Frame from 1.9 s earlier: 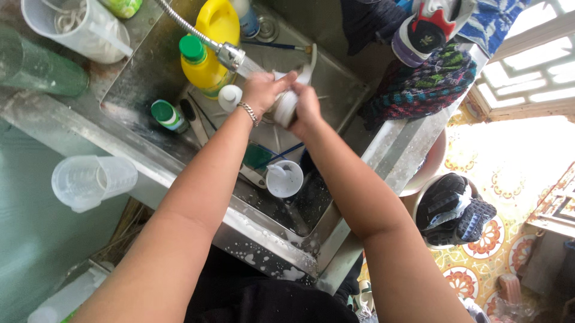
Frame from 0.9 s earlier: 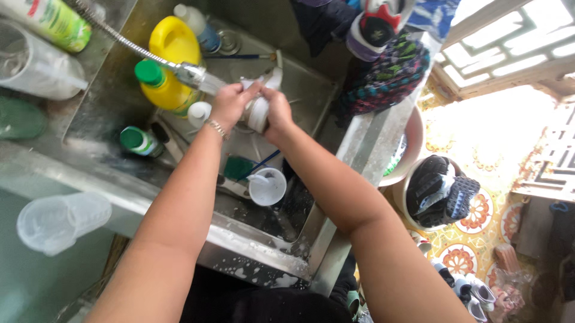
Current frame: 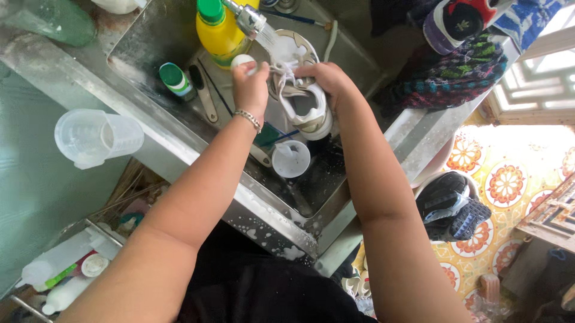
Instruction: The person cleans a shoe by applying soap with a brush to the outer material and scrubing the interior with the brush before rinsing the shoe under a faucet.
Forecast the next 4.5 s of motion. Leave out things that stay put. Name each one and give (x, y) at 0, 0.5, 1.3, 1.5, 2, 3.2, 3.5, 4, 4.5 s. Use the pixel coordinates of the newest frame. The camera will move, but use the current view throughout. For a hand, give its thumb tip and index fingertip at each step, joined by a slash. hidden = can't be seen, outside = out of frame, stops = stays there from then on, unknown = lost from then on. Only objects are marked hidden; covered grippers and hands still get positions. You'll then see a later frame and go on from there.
white and beige sneaker: (298, 85) (302, 100) (317, 88) (312, 88) (320, 73) (309, 72) (319, 64) (309, 50) (302, 62)
left hand: (266, 60)/(256, 61) (288, 49)/(278, 54) (294, 55)/(297, 34) (292, 55)/(289, 34) (290, 51)/(289, 43) (291, 67)/(295, 59) (288, 64)/(304, 63) (290, 61)/(305, 52) (292, 59)/(307, 54)
right hand: (296, 72)/(294, 77) (292, 82)/(294, 95) (317, 77)/(304, 73) (320, 76)/(297, 66) (311, 71)/(326, 48) (296, 108)/(313, 69) (295, 90)/(295, 70) (305, 78)/(305, 62) (301, 76)/(301, 60)

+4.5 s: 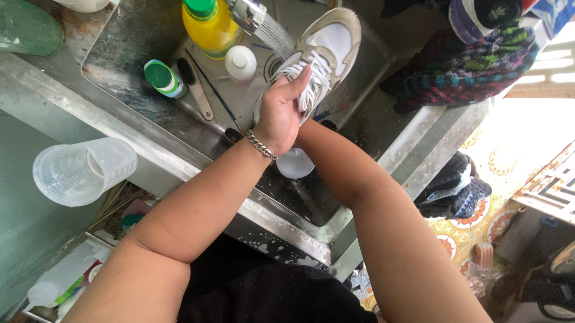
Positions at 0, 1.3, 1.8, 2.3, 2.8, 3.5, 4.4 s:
white and beige sneaker: (313, 68) (320, 92) (282, 240) (263, 250) (267, 252) (261, 250) (271, 245)
white scrub brush with black bristles: (322, 142) (322, 142) (322, 142) hidden hidden (326, 141) (309, 203)
left hand: (302, 68)/(318, 56) (288, 79)/(315, 71) (243, 244)/(278, 214) (238, 258)/(263, 228) (228, 252)/(266, 221) (211, 250)/(259, 219) (236, 248)/(260, 208)
right hand: (309, 79)/(310, 60) (270, 92)/(266, 72) (277, 178)/(271, 157) (291, 148)/(295, 142) (271, 161)/(271, 149) (340, 188)/(340, 160) (307, 247)/(320, 241)

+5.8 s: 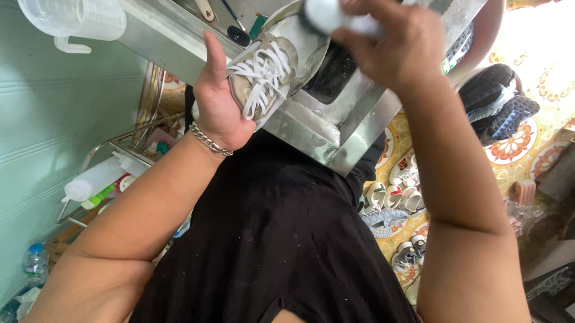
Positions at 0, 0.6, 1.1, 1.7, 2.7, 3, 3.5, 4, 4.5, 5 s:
white and beige sneaker: (270, 68) (273, 64) (271, 63) (279, 1) outside outside outside outside outside outside
white scrub brush with black bristles: (329, 14) (330, 10) (336, 30) hidden hidden hidden (341, 8) stops
left hand: (203, 36)/(276, 34) (204, 31)/(280, 28) (201, 30)/(282, 31) outside outside outside outside outside outside outside
right hand: (326, 41)/(334, 19) (339, 32)/(345, 11) (330, 63)/(342, 39) (328, 44)/(324, 43) outside outside outside outside outside outside

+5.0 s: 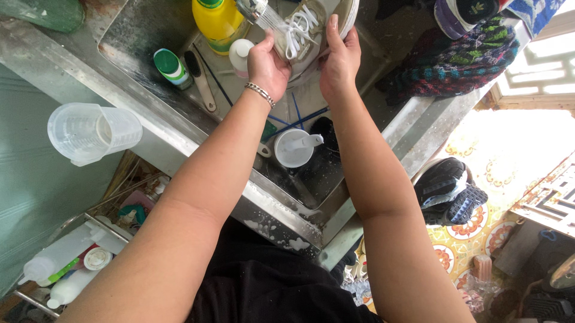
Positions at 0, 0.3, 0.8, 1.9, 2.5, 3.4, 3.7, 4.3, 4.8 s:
white and beige sneaker: (307, 32) (306, 31) (311, 38) (305, 37) (285, 105) (260, 194) (260, 194) (263, 195) (264, 197)
white scrub brush with black bristles: (324, 131) (324, 131) (324, 131) (324, 131) (331, 141) (346, 164) (300, 187) (292, 185) (292, 198)
left hand: (269, 33)/(282, 26) (271, 29)/(281, 29) (288, 22)/(299, 27) (314, 45)/(309, 37) (291, 118)/(297, 103) (284, 205)/(284, 188) (279, 205)/(287, 191) stops
right hand: (336, 20)/(331, 14) (336, 18)/(333, 14) (325, 24)/(322, 25) (326, 35)/(301, 46) (324, 118)/(322, 124) (352, 199)/(358, 172) (306, 217)/(308, 194) (302, 213)/(301, 193) (305, 222)/(306, 202)

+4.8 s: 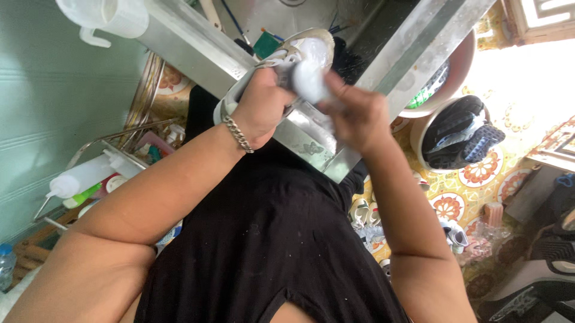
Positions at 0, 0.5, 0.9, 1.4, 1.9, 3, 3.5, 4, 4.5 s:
white and beige sneaker: (279, 74) (294, 58) outside outside outside outside outside outside outside
white scrub brush with black bristles: (308, 81) (369, 28) (359, 39) (348, 50) (340, 59) stops
left hand: (297, 88)/(307, 66) (294, 69)/(302, 55) outside outside outside outside outside outside outside
right hand: (322, 103)/(324, 73) (367, 56)/(380, 23) (326, 51)/(329, 42) outside outside outside outside outside outside

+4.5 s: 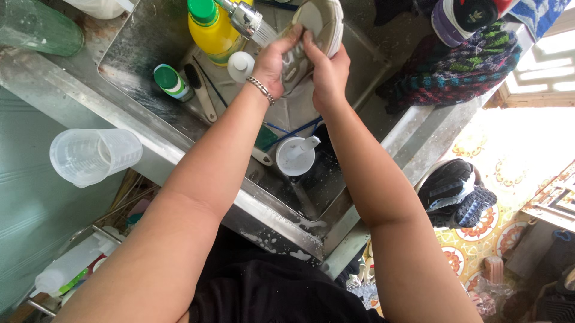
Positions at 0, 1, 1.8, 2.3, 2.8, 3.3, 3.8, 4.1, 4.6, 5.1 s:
white and beige sneaker: (307, 41) (309, 40) (325, 40) (300, 53) (297, 58) (309, 55) (312, 97) (303, 104) (295, 78) (291, 68)
left hand: (294, 27)/(306, 29) (300, 24)/(303, 26) (320, 66)/(294, 55) (298, 26)/(294, 49) (295, 21)/(294, 50) (278, 41)/(295, 48) (290, 44)/(307, 62) (301, 39)/(306, 46) (283, 47)/(280, 33) (279, 28)/(279, 29)
right hand: (308, 35)/(313, 31) (305, 40)/(311, 37) (346, 21)/(342, 28) (303, 43)/(306, 29) (306, 37)/(286, 45) (297, 57)/(332, 24) (324, 94)/(328, 68) (330, 117)/(305, 115) (285, 92)/(302, 77) (295, 87)/(302, 46)

